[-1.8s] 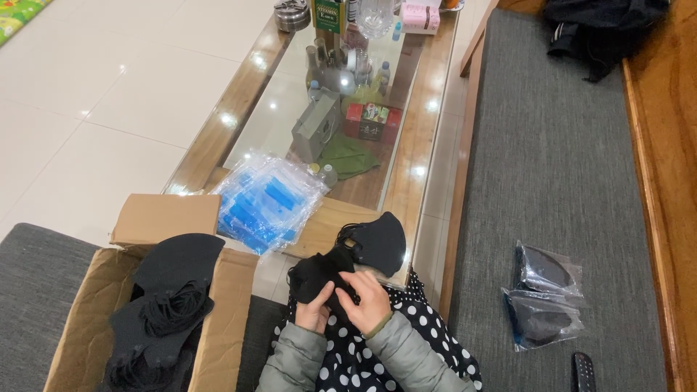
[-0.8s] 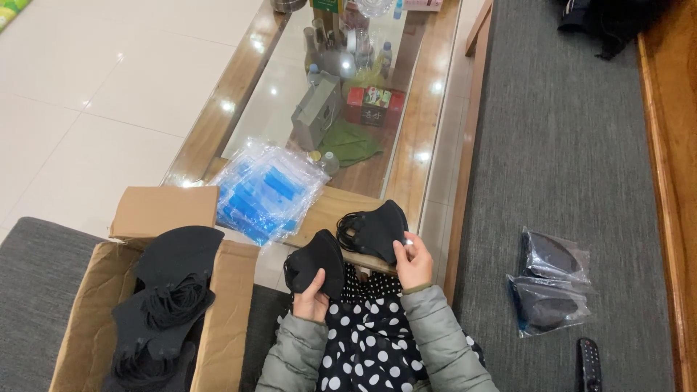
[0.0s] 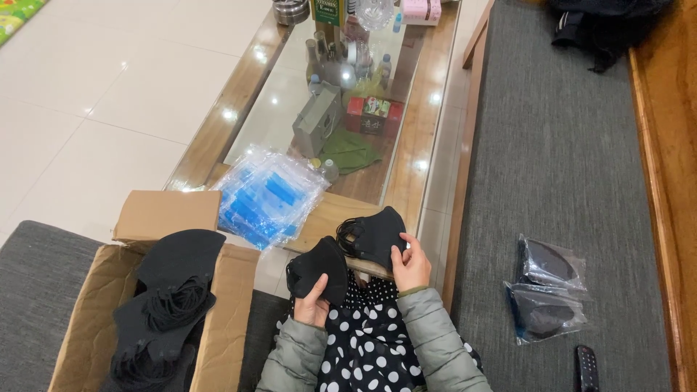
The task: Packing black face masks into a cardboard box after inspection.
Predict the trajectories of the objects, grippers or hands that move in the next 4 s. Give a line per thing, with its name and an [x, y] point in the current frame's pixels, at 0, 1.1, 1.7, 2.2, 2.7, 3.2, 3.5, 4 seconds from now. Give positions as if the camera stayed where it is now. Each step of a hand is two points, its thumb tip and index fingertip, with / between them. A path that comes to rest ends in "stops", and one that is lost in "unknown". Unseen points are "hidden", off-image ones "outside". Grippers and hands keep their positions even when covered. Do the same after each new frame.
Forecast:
black face mask: hidden hidden hidden [332, 264] [376, 233] stops
left hand: [325, 278]/[314, 261] [340, 282]/[327, 260] [334, 279]/[328, 261] [331, 282]/[318, 259] [318, 279]/[312, 262] [325, 281]/[312, 261] stops
right hand: [396, 248]/[399, 236] [344, 266]/[347, 242] [341, 276]/[344, 266] [351, 273]/[347, 266] [391, 245]/[396, 242] [395, 245]/[401, 235] [393, 247]/[397, 234] [393, 246]/[396, 233]

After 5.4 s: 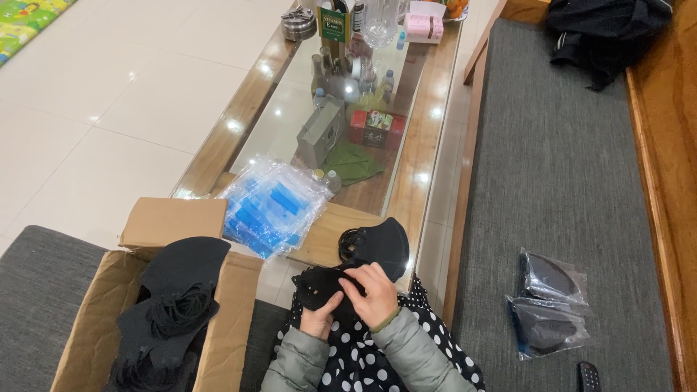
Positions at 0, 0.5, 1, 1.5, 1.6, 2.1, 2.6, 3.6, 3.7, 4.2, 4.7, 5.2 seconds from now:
black face mask: hidden [336, 274] [368, 244] [379, 246] [380, 245] [379, 246] [379, 246] [382, 246] [382, 246] [382, 246] hidden hidden
black face mask: hidden hidden hidden hidden hidden hidden hidden hidden hidden [334, 277] [380, 245] [380, 245]
left hand: [340, 294]/[333, 275] [336, 293]/[327, 273] [325, 289]/[316, 271] [329, 290]/[316, 271] [330, 291]/[316, 271] [328, 289]/[315, 270] [327, 287]/[316, 271] [341, 293]/[336, 275] [334, 290]/[328, 272] [336, 293]/[327, 271] [324, 289]/[315, 272] [328, 291]/[315, 270]
right hand: [342, 278]/[344, 274] [346, 288]/[346, 278] [385, 260]/[391, 252] [394, 260]/[402, 243] [394, 260]/[404, 240] [393, 260]/[397, 243] [395, 258]/[399, 243] [345, 283]/[345, 277] [343, 289]/[343, 280] [354, 284]/[351, 276] [396, 261]/[400, 257] [395, 261]/[405, 245]

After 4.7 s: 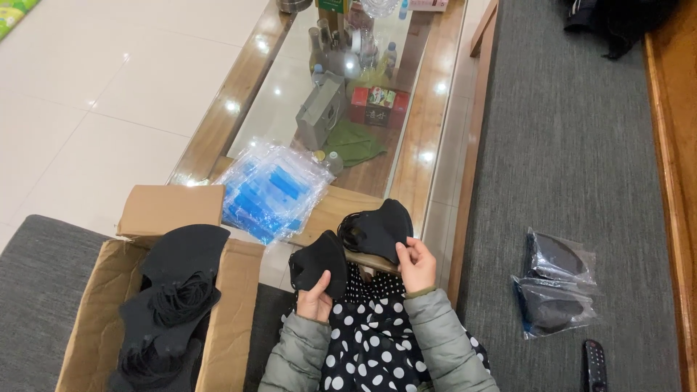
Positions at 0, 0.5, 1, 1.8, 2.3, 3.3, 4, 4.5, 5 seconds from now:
black face mask: hidden hidden hidden hidden hidden [332, 262] [381, 229] stops
left hand: [326, 274]/[316, 257] [330, 275]/[317, 255] [331, 275]/[320, 255] [346, 279]/[336, 257] [348, 280]/[342, 261] [335, 275]/[324, 256] [326, 275]/[316, 257] stops
right hand: [399, 244]/[403, 240] [397, 245]/[408, 228] [391, 248]/[398, 230] [351, 260]/[354, 237] [352, 263]/[349, 260] [363, 265]/[355, 260] [399, 244]/[405, 229] stops

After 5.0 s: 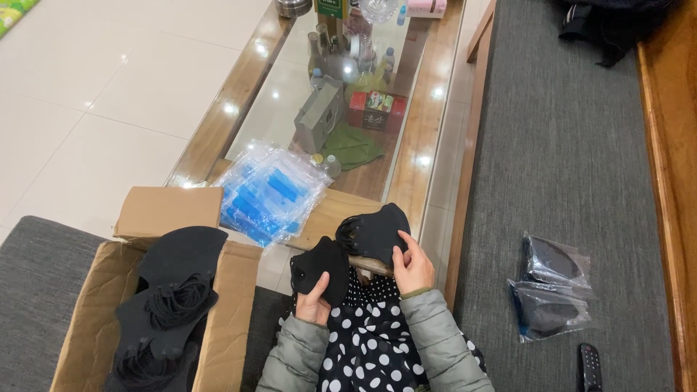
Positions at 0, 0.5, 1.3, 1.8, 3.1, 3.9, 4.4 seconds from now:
left hand: [326, 276]/[314, 257] [334, 278]/[323, 259] [345, 281]/[337, 261] [331, 276]/[321, 256] [321, 277]/[313, 259] [323, 277]/[312, 258] [330, 275]/[318, 256]
right hand: [398, 249]/[398, 233] [370, 255]/[365, 245] [355, 265]/[351, 261] [341, 281]/[341, 274] [396, 245]/[402, 237] [392, 247]/[396, 231] [387, 248]/[388, 235]

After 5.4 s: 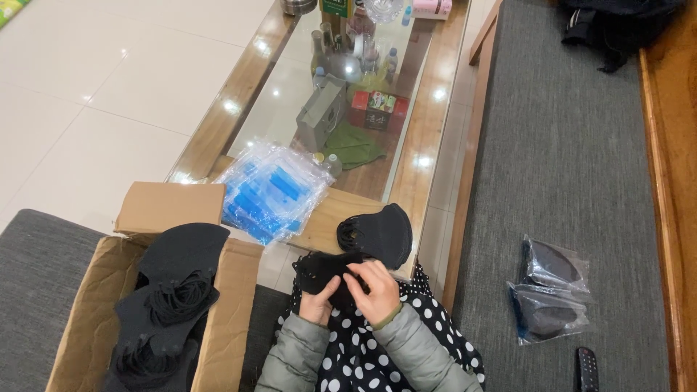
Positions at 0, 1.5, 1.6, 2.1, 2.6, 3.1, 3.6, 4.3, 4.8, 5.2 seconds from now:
black face mask: hidden hidden hidden hidden hidden hidden hidden hidden [328, 264] [363, 240]
right hand: [346, 274]/[348, 268] [399, 248]/[404, 238] [400, 248]/[406, 233] [392, 251]/[399, 234] [393, 252]/[400, 234] [353, 266]/[356, 245] [354, 264]/[352, 259] [339, 285]/[338, 274] [351, 272]/[346, 267] [384, 257]/[385, 246]

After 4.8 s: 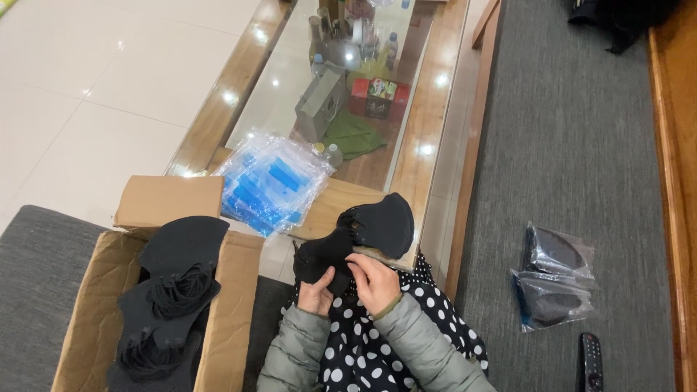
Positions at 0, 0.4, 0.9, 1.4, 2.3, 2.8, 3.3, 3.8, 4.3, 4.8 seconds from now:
bunch of black face masks: [319, 266] [318, 263] [314, 256] [321, 261] [342, 256] [335, 253] [345, 264] [338, 259] [299, 253] [313, 249]
black face mask: [329, 254] [365, 229] [376, 224] [377, 224] [383, 215] [383, 215] [383, 215] [383, 215] hidden hidden
black face mask: hidden hidden hidden hidden hidden hidden hidden [359, 238] [379, 225] [378, 225]
left hand: [335, 266]/[320, 247] [329, 265]/[316, 250] [325, 257]/[323, 247] [329, 268]/[326, 253] [350, 261]/[351, 247] [345, 257]/[349, 251] [354, 262]/[357, 264] [361, 272]/[359, 263] [320, 261]/[301, 251] [334, 255]/[313, 247]
right hand: [353, 262]/[347, 256] [385, 246]/[386, 235] [395, 235]/[402, 219] [394, 235]/[395, 216] [364, 255]/[366, 232] [361, 234]/[365, 208] [362, 242]/[363, 237] [368, 262]/[370, 257] [386, 240]/[397, 239] [391, 239]/[403, 236]

